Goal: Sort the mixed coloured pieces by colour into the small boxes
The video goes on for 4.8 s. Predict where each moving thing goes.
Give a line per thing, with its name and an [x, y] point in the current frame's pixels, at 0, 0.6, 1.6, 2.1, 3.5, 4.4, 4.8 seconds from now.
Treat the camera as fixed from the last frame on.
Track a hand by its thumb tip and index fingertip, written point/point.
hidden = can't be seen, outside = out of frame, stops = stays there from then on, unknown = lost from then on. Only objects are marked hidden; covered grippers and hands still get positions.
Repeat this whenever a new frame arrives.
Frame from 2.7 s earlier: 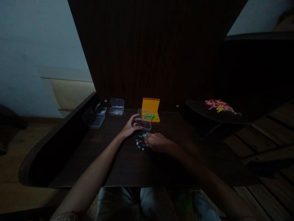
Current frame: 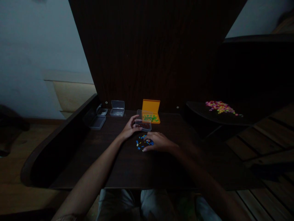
right hand: [143, 151]/[144, 142] [145, 153]/[145, 146] [145, 151]/[143, 152] [147, 149]/[142, 148] [149, 123]/[144, 124] [153, 140]/[149, 139] [153, 139]/[150, 140]

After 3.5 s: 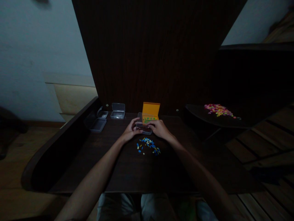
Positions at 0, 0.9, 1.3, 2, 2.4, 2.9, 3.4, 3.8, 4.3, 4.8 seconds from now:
right hand: [149, 126]/[145, 126] [153, 143]/[149, 142] [153, 142]/[150, 143] [154, 142]/[150, 142] [152, 142]/[148, 142] [154, 141]/[150, 142] [155, 141]/[150, 142] [154, 145]/[149, 143] [155, 144]/[149, 140] [154, 140]/[149, 139]

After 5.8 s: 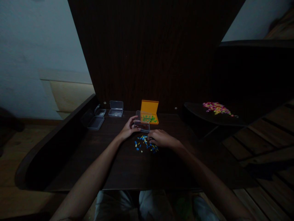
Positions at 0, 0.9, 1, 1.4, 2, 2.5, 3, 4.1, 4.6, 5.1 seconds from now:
right hand: [150, 141]/[148, 142] [151, 143]/[147, 141] [151, 143]/[147, 142] [149, 142]/[147, 144] [148, 127]/[145, 127] [149, 135]/[146, 136] [149, 143]/[147, 144] [155, 143]/[153, 144] [154, 146]/[156, 145] [155, 142]/[156, 143]

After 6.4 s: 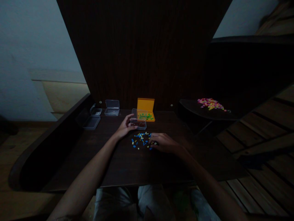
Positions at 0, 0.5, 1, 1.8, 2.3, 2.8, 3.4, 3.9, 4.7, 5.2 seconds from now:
right hand: [152, 146]/[149, 145] [150, 146]/[146, 146] [149, 145]/[147, 146] [146, 127]/[144, 127] [145, 123]/[140, 123] [149, 154]/[145, 149] [152, 155]/[149, 149] [151, 156]/[147, 149] [148, 154]/[144, 153] [149, 153]/[144, 152]

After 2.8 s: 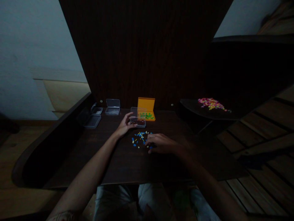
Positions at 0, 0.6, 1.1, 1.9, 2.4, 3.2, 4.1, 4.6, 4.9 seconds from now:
right hand: [149, 153]/[146, 148] [152, 154]/[149, 148] [151, 154]/[147, 147] [149, 153]/[144, 152] [149, 152]/[144, 151] [149, 150]/[147, 150] [146, 129]/[144, 128] [138, 122]/[135, 120] [143, 138]/[141, 135]

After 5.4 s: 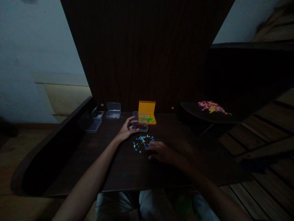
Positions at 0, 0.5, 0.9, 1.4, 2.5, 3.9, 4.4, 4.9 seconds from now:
clear plastic box with dark red pieces: [140, 126] [140, 126] [140, 126] [137, 125] [127, 117] [130, 115] stops
empty clear hinged plastic box: [113, 112] [113, 112] [113, 112] [113, 112] [113, 112] [114, 112] [114, 119] [116, 132]
left hand: [139, 130]/[135, 118] [139, 130]/[135, 118] [139, 131]/[135, 118] [139, 131]/[135, 118] [130, 122]/[124, 117] [118, 122]/[117, 116] [117, 129]/[119, 128] [116, 142]/[115, 136]
right hand: [149, 157]/[145, 152] [148, 153]/[145, 155] [150, 153]/[146, 155] [140, 126]/[138, 127] [155, 129]/[151, 131] [155, 130]/[151, 133] [154, 132]/[151, 135] [155, 137]/[151, 134]

